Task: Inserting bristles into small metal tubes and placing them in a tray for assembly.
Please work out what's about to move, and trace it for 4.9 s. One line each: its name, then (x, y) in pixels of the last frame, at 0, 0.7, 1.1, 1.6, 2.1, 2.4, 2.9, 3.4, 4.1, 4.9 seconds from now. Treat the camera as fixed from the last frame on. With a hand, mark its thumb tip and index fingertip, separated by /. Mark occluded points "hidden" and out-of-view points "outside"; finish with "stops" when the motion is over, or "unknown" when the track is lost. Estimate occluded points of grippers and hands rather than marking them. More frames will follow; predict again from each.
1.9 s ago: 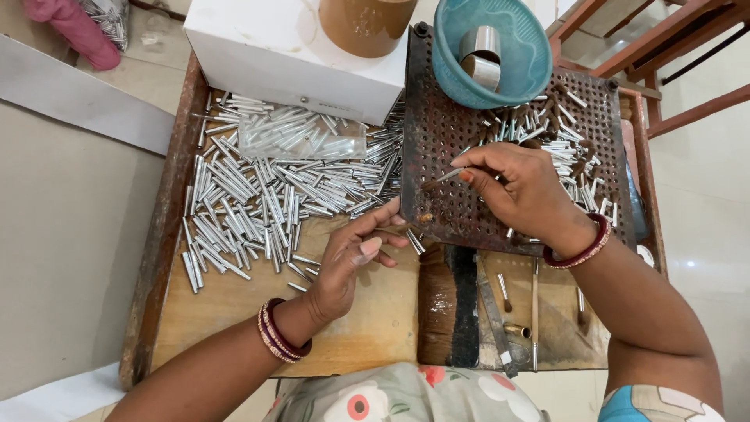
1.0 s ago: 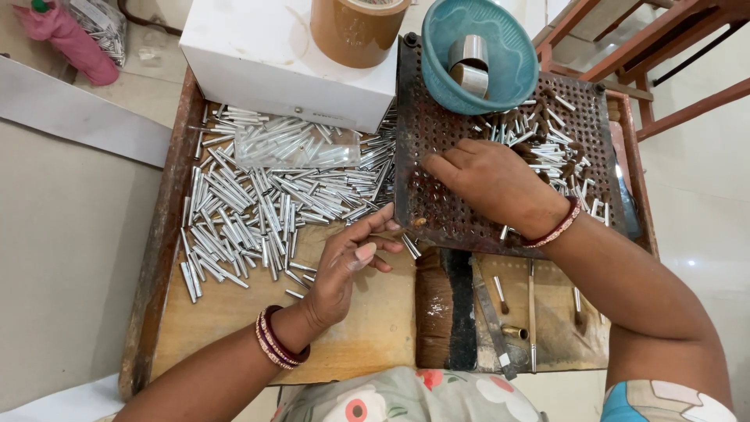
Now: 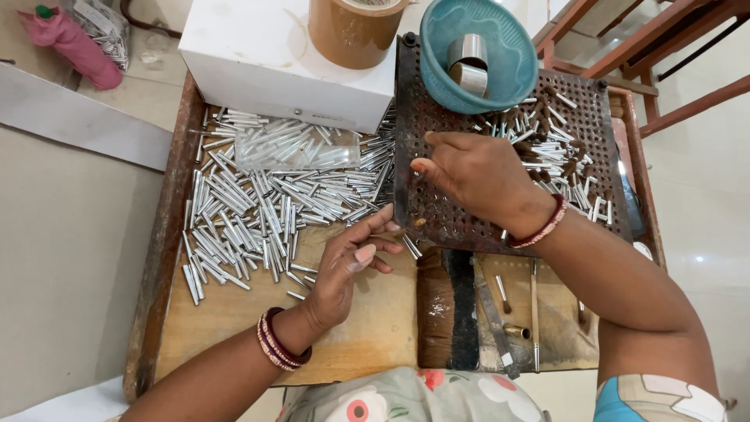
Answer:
small metal tube with bristles: hidden hidden hidden (462, 154) (437, 169) hidden hidden hidden hidden hidden
right hand: (421, 167)/(434, 151) (423, 154)/(445, 165) (430, 174)/(447, 168) (468, 172)/(475, 165) (449, 164)/(452, 157) (414, 161)/(445, 155) (462, 158)/(446, 143) (458, 155)/(456, 145) (473, 186)/(460, 171) (454, 208)/(449, 194)

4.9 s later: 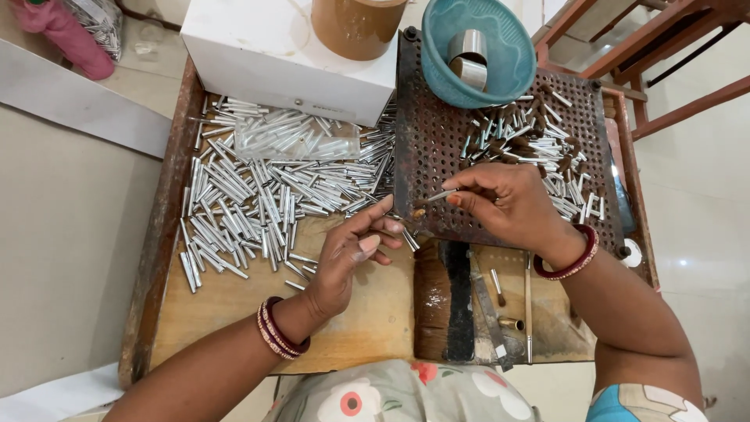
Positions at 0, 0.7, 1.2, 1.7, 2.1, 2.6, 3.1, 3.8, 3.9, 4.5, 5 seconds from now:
small metal tube with bristles: hidden hidden (495, 178) (467, 140) (442, 143) hidden hidden hidden hidden hidden hidden
small metal tube with bristles: hidden hidden hidden hidden hidden hidden (465, 150) (430, 135) hidden hidden hidden
small metal tube with bristles: hidden hidden hidden hidden hidden hidden (468, 180) (468, 180) (468, 180) (459, 172) (452, 119)
right hand: (453, 198)/(449, 184) (517, 182)/(506, 170) (510, 189)/(504, 170) (463, 151)/(471, 139) (454, 138)/(457, 132) (418, 145)/(454, 141) (469, 167)/(474, 158) (431, 125)/(451, 124) (417, 125)/(450, 127) (469, 176)/(472, 169) (462, 127)/(468, 122)

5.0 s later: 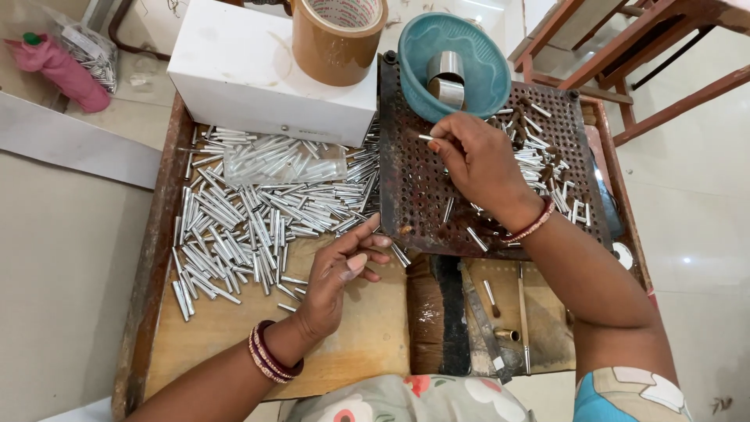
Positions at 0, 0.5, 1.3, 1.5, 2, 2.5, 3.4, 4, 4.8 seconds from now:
teal plastic basket with metal cups: (455, 69) (455, 69) (455, 69) (455, 69) (448, 78) outside (209, 31) (199, 23) (199, 23)
small metal tube with bristles: (448, 211) (448, 211) (448, 211) (448, 211) (448, 211) (448, 211) (448, 211) (441, 210) (415, 136)
right hand: (437, 143)/(442, 138) (420, 140)/(428, 135) (381, 132)/(420, 138) (396, 126)/(417, 143) (431, 134)/(460, 109) (343, 48)/(359, 45) (299, 87)/(290, 44) (452, 210)/(449, 205) (418, 126)/(428, 127)

